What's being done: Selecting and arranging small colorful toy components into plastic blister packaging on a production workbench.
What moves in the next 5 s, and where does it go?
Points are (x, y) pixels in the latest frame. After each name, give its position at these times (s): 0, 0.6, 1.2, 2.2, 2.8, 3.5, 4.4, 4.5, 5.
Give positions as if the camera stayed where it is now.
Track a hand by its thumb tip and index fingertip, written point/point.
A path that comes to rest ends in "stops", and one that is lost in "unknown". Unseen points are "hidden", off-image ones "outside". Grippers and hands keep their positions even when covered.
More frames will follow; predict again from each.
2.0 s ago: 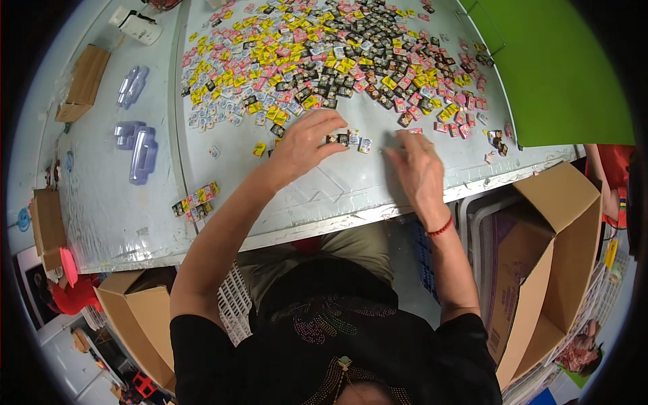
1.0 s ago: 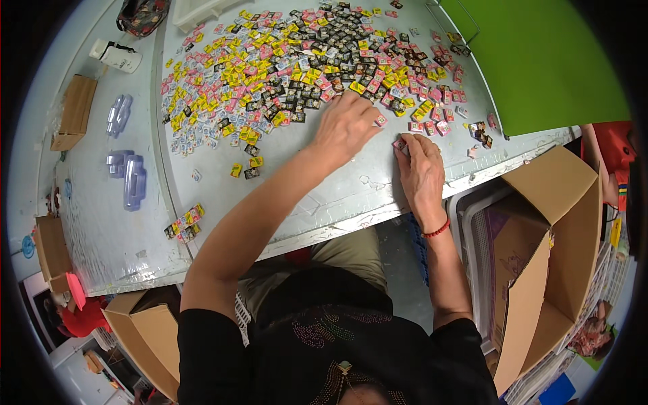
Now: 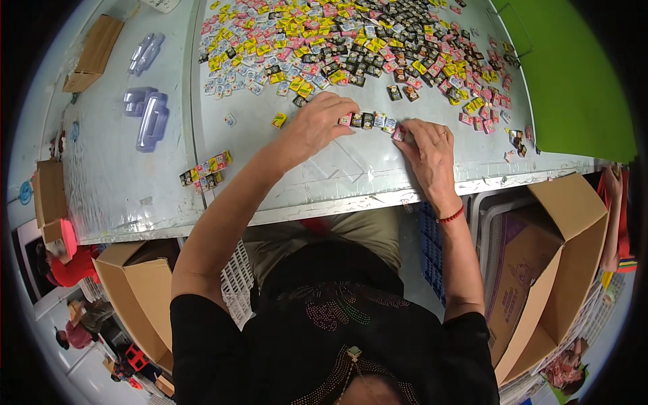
clear plastic blister tray: (339, 162) (339, 162) (339, 162) (339, 162) (337, 174) (331, 177) (338, 173) stops
pink toy tile: (345, 119) hidden hidden hidden hidden (301, 168) hidden hidden hidden
row of black and blue toy tiles: (374, 122) (371, 120) (340, 158) (338, 162) (335, 164) (332, 170) (336, 167) stops
left hand: (350, 131)/(355, 110) (365, 128)/(369, 110) (330, 159)/(339, 144) (330, 168)/(335, 152) (328, 172)/(328, 151) (312, 174)/(312, 156) (321, 174)/(328, 165) (314, 173)/(326, 166) (325, 177)/(332, 162)
right hand: (401, 142)/(406, 123) (388, 130)/(388, 109) (353, 169)/(356, 152) (359, 171)/(355, 153) (357, 177)/(355, 157) (339, 193)/(355, 159) (341, 189)/(354, 152) stops

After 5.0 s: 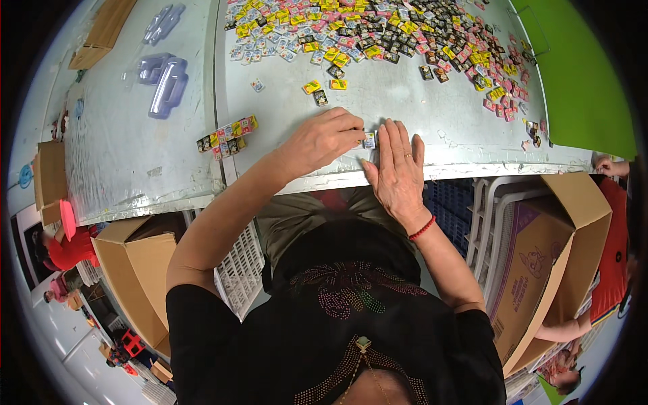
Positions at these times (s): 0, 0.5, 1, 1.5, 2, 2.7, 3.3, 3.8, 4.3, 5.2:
clear plastic blister tray: (366, 147) (363, 149) (365, 145) (364, 144) (364, 141) (364, 141) (372, 140) (371, 137) (354, 139) (354, 139)
yellow toy tile: (338, 85) (338, 85) (338, 85) (338, 85) (339, 86) (408, 96) (400, 115) (392, 132) stops
left hand: (353, 149)/(362, 134) (360, 152)/(367, 122) (352, 141)/(359, 121) (362, 155)/(363, 122) (309, 96)/(324, 81) (330, 106)/(334, 88) (379, 158)/(388, 135) (384, 156)/(392, 131) (290, 85)/(288, 76) (313, 100)/(320, 84)
right hand: (367, 162)/(384, 127) (356, 168)/(381, 131) (377, 161)/(375, 144) (374, 151)/(377, 137) (355, 93)/(352, 84) (406, 100)/(407, 83) (396, 145)/(399, 131) (394, 144)/(398, 132) (406, 112)/(404, 101) (343, 106)/(338, 88)

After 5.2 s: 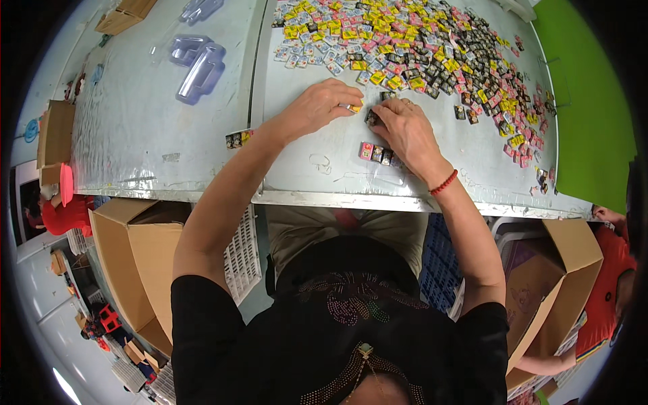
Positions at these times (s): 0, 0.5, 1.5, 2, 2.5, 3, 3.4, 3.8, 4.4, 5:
clear plastic blister tray: (385, 164) (385, 164) (395, 161) (393, 162) (394, 160) (308, 138) (260, 135) stops
pink toy tile: (366, 151) (366, 151) (366, 151) (366, 151) (366, 148) (271, 134) (229, 138) (224, 140) stops
pink toy tile: (423, 170) (423, 170) (423, 170) (423, 170) (417, 165) (325, 139) (268, 131) stops
row of black and blue toy tiles: (388, 158) (388, 158) (388, 158) (388, 158) (391, 155) (301, 133) (250, 132) (245, 135) stops
yellow toy tile: (425, 166) (425, 166) (425, 166) (425, 166) (424, 166) (343, 135) (282, 128) stops
yellow toy tile: (355, 107) (359, 108) (392, 171) (390, 170) (391, 171) (308, 152) (255, 146) (248, 150) stops
black toy tile: (373, 118) (369, 112) (400, 173) (400, 173) (400, 174) (322, 153) (265, 146) (257, 149) stops
pale blue toy tile: (346, 106) (349, 111) (386, 168) (384, 169) (383, 170) (289, 154) (244, 149) stops
left hand: (349, 116)/(359, 101) (355, 113)/(359, 100) (378, 180)/(386, 173) (376, 187)/(383, 173) (357, 139)/(358, 127) (271, 123)/(271, 111) (230, 125)/(231, 117) (210, 102)/(205, 97) (220, 74)/(213, 77) (212, 72)/(212, 73)
right hand: (377, 128)/(375, 109) (371, 119)/(371, 104) (404, 185)/(405, 173) (413, 181)/(415, 169) (432, 161)/(432, 150) (364, 125)/(361, 112) (299, 116)/(298, 109) (327, 126)/(327, 117) (329, 141)/(323, 131) (327, 143)/(322, 134)

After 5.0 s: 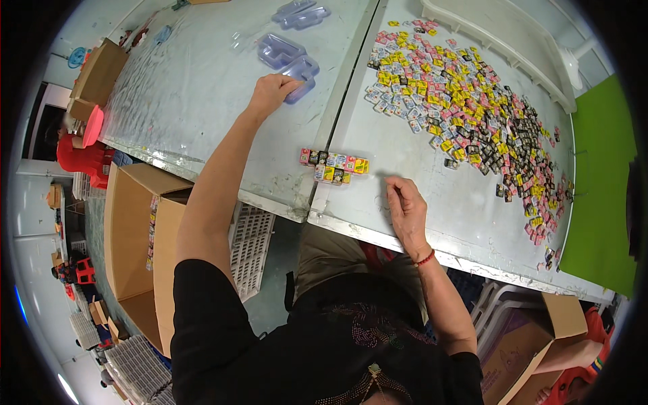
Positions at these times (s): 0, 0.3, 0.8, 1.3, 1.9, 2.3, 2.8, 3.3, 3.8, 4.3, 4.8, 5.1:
clear plastic blister tray: (299, 79) (298, 76) (284, 65) (443, 216) (443, 224) stops
black toy tile: hidden hidden hidden hidden (482, 186) (481, 198) (480, 201) (479, 204) (483, 205) stops
pink toy tile: hidden hidden hidden hidden (495, 197) (489, 200) (491, 203) (490, 202) (489, 208) stops
black toy tile: hidden hidden hidden hidden hidden hidden (496, 191) (499, 200) (503, 209) (495, 219) stops
yellow toy tile: hidden hidden hidden hidden hidden hidden hidden hidden hidden (533, 221) (529, 221) (529, 209)
left hand: (298, 85)/(295, 85) (297, 83)/(293, 84) (286, 69)/(280, 71) (432, 229)/(440, 217) (468, 188)/(483, 179) (470, 204)/(483, 194) (476, 210)/(487, 200) (473, 212)/(486, 196) (475, 213)/(491, 202) (473, 210)/(485, 198) (517, 218)/(523, 213) (517, 204)/(525, 200)
right hand: (390, 189)/(387, 180) (388, 189)/(386, 180) (385, 189)/(382, 179) (503, 201)/(514, 193) (504, 205)/(510, 194) (491, 211)/(496, 201) (496, 201)/(500, 190) (489, 213)/(497, 202) (499, 213)/(506, 203) (529, 223)/(534, 219) (523, 221)/(529, 221) (523, 216)/(524, 216)

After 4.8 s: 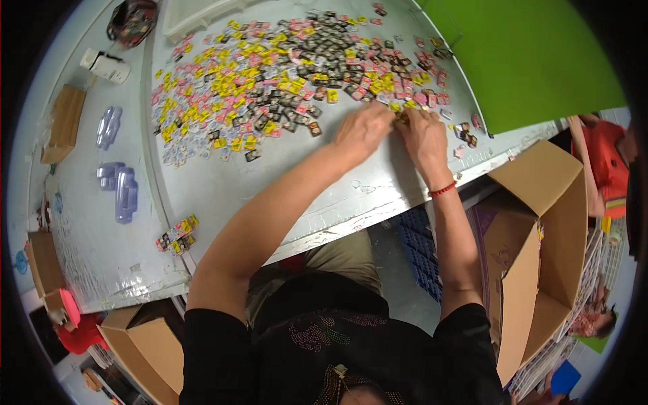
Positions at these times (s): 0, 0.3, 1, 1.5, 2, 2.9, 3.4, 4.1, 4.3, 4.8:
black toy tile: (346, 155) (346, 155) (347, 155) (348, 156) (350, 156) (349, 157) (349, 157) (348, 157) (349, 158) (380, 115)
yellow toy tile: (401, 118) (387, 108) (356, 159) hidden hidden (358, 162) stops
pale blue toy tile: hidden hidden hidden hidden (230, 160) (222, 167) (292, 166) (299, 165) stops
pale blue toy tile: hidden hidden hidden hidden hidden hidden (396, 149) (387, 152) (385, 153) (379, 155)
left hand: (381, 128)/(384, 118) (372, 114)/(378, 103) (307, 174)/(309, 152) (324, 171)/(326, 146) (236, 165)/(231, 150) (227, 174)/(219, 161) (297, 176)/(294, 161) (310, 178)/(309, 150) stops
right hand: (397, 122)/(404, 117) (389, 119)/(392, 118) (356, 166)/(355, 145) (337, 167)/(331, 148) (346, 162)/(345, 140) (233, 145)/(230, 139) (389, 150)/(390, 139) (357, 170)/(354, 140) (354, 166)/(348, 138) (394, 140)/(402, 114)

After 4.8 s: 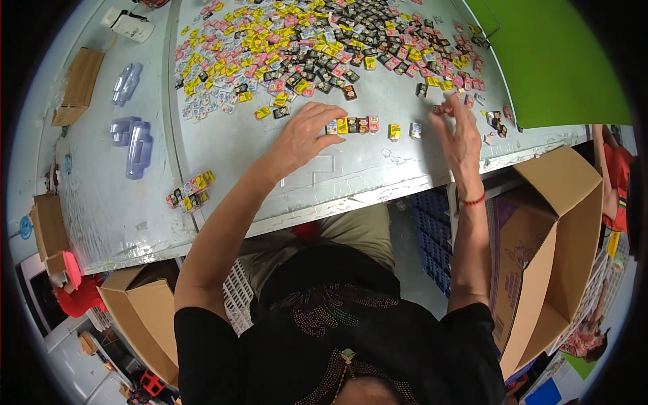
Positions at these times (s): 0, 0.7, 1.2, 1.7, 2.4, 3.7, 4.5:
clear plastic blister tray: (310, 171) (310, 171) (310, 171) (310, 171) (310, 171) (310, 171) (308, 154)
black and orange toy tile: (363, 126) (371, 126) (373, 127) (370, 125) (367, 122) (295, 152) hidden
black toy tile: (352, 125) (360, 126) (359, 125) (359, 125) (358, 124) (285, 152) hidden
pink toy tile: (374, 124) (381, 124) (383, 125) (380, 127) (377, 123) (307, 150) hidden
yellow toy tile: (342, 126) (349, 126) (349, 125) (348, 125) (348, 124) (276, 154) (283, 146)
yellow toy tile: (394, 132) (392, 130) (394, 127) (392, 126) hidden (317, 151) hidden
left hand: (339, 139)/(344, 115) (349, 139)/(353, 113) (377, 138)/(389, 114) (344, 139)/(347, 106) (350, 133)/(358, 116) (275, 170)/(270, 151) (260, 182)/(257, 170)
right hand: (431, 117)/(443, 93) (401, 143)/(403, 115) (403, 141)/(407, 112) (397, 142)/(407, 110) (381, 132)/(376, 113) (324, 159)/(317, 142) (292, 171)/(283, 149)

